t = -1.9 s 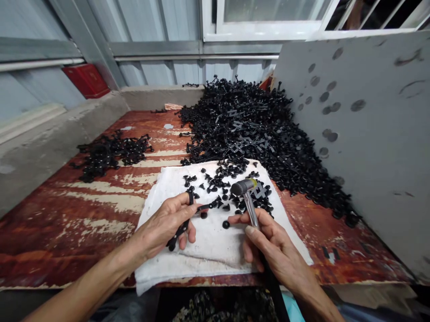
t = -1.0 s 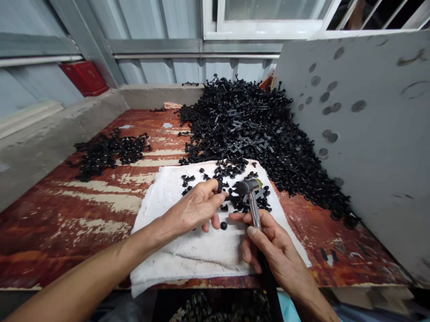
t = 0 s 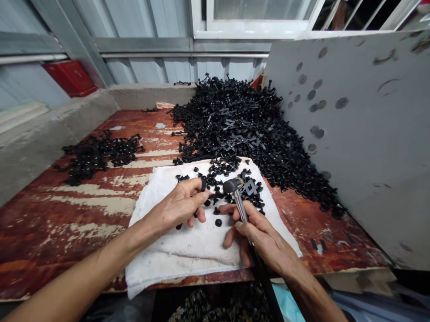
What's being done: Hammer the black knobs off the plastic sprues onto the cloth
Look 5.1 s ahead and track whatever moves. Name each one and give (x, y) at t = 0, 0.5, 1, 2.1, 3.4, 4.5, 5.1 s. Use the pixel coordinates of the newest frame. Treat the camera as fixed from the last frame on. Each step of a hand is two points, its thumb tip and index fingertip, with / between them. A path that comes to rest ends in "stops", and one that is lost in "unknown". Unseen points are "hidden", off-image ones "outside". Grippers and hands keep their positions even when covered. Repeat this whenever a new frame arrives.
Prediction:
small mallet with yellow and black head: (243, 213) (242, 219) (248, 216) (249, 217) (222, 206) (240, 200) (244, 209)
black cross-shaped plastic sprue: (201, 191) (174, 223) (171, 224) (171, 223) (174, 232) (183, 219) (197, 216)
left hand: (214, 191)/(207, 198) (196, 207)/(184, 220) (194, 210)/(182, 222) (193, 211)/(180, 222) (186, 213)/(181, 221) (188, 213)/(181, 227) (205, 211)/(199, 222)
right hand: (235, 223)/(229, 217) (234, 232)/(223, 221) (240, 225)/(237, 224) (241, 225)/(239, 224) (241, 226)/(217, 197) (242, 212)/(232, 192) (247, 213)/(236, 202)

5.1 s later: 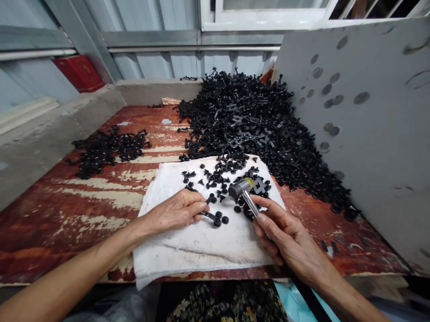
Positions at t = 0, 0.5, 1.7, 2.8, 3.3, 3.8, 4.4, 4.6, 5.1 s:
small mallet with yellow and black head: (253, 207) (252, 207) (248, 187) (231, 215) (241, 223) (232, 238) (258, 220) stops
black cross-shaped plastic sprue: (204, 212) (205, 211) (202, 211) (217, 246) (209, 234) (203, 241) (202, 238) (202, 235) (203, 234)
left hand: (212, 208)/(205, 218) (212, 206)/(206, 218) (210, 205)/(194, 214) (220, 235)/(213, 242) (222, 217)/(214, 218) (219, 220)/(212, 234) (225, 221)/(203, 231) stops
right hand: (256, 212)/(244, 199) (256, 212)/(245, 199) (259, 208)/(242, 178) (223, 228)/(234, 233) (226, 234)/(234, 246) (223, 253)/(231, 264) (251, 227)/(254, 240) stops

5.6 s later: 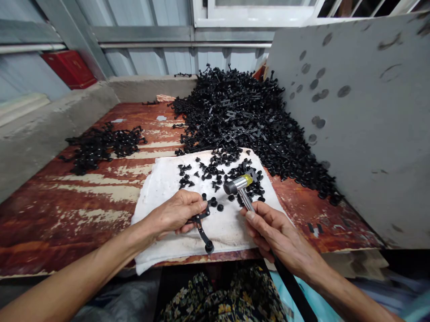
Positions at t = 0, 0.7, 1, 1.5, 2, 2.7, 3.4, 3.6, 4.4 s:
small mallet with yellow and black head: (248, 206) (243, 208) (244, 208) (244, 208) (244, 208) (244, 208) (243, 208) (244, 208) (238, 198)
black cross-shaped plastic sprue: (198, 218) (192, 213) (192, 212) (192, 213) (191, 212) (192, 212) stops
left hand: (220, 204)/(201, 216) (214, 205)/(196, 210) stops
right hand: (244, 211)/(248, 225) (246, 216)/(243, 225) (244, 213)/(247, 225) (245, 213)/(243, 220) (244, 212)/(242, 219) (244, 211)/(242, 219) (243, 213)/(241, 219) (245, 214)/(239, 220) (258, 216)/(233, 191)

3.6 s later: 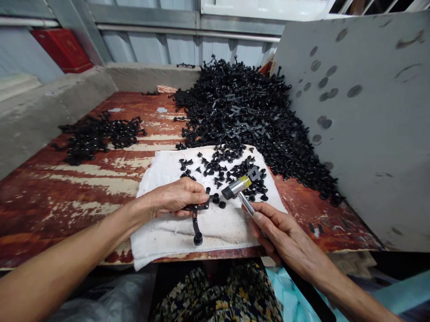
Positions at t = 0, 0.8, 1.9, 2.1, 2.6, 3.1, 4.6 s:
small mallet with yellow and black head: (248, 206) (243, 195) (239, 199) (241, 195) (256, 193) (262, 197) (259, 199)
black cross-shaped plastic sprue: (195, 209) (196, 211) (210, 215) (201, 216) (210, 205) (215, 203) (214, 205)
left hand: (219, 200)/(200, 206) (214, 202)/(198, 207) (224, 210)/(204, 210) (213, 202)/(197, 207) (222, 200)/(208, 207) (221, 198)/(215, 212) (220, 199)/(215, 210)
right hand: (249, 212)/(241, 218) (263, 215)/(239, 188) (230, 207)/(239, 216) (233, 202)/(237, 209) (247, 198)/(245, 204) (255, 204)/(254, 209) (278, 226)/(259, 193)

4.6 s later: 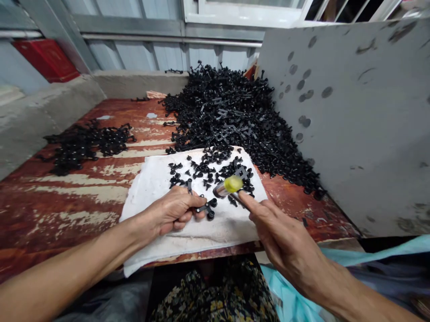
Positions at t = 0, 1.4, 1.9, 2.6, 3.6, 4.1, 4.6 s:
small mallet with yellow and black head: (241, 198) (273, 201) (278, 185) (279, 204) (266, 203) stops
black cross-shaped plastic sprue: (241, 173) (241, 173) (233, 160) (219, 139) (147, 194) (157, 187) (154, 212)
left hand: (207, 201)/(202, 211) (230, 169)/(230, 168) unknown
right hand: (260, 222)/(238, 193) (267, 202)/(261, 200) (295, 195)/(284, 186) (273, 204)/(263, 202) (258, 210)/(257, 205) unknown

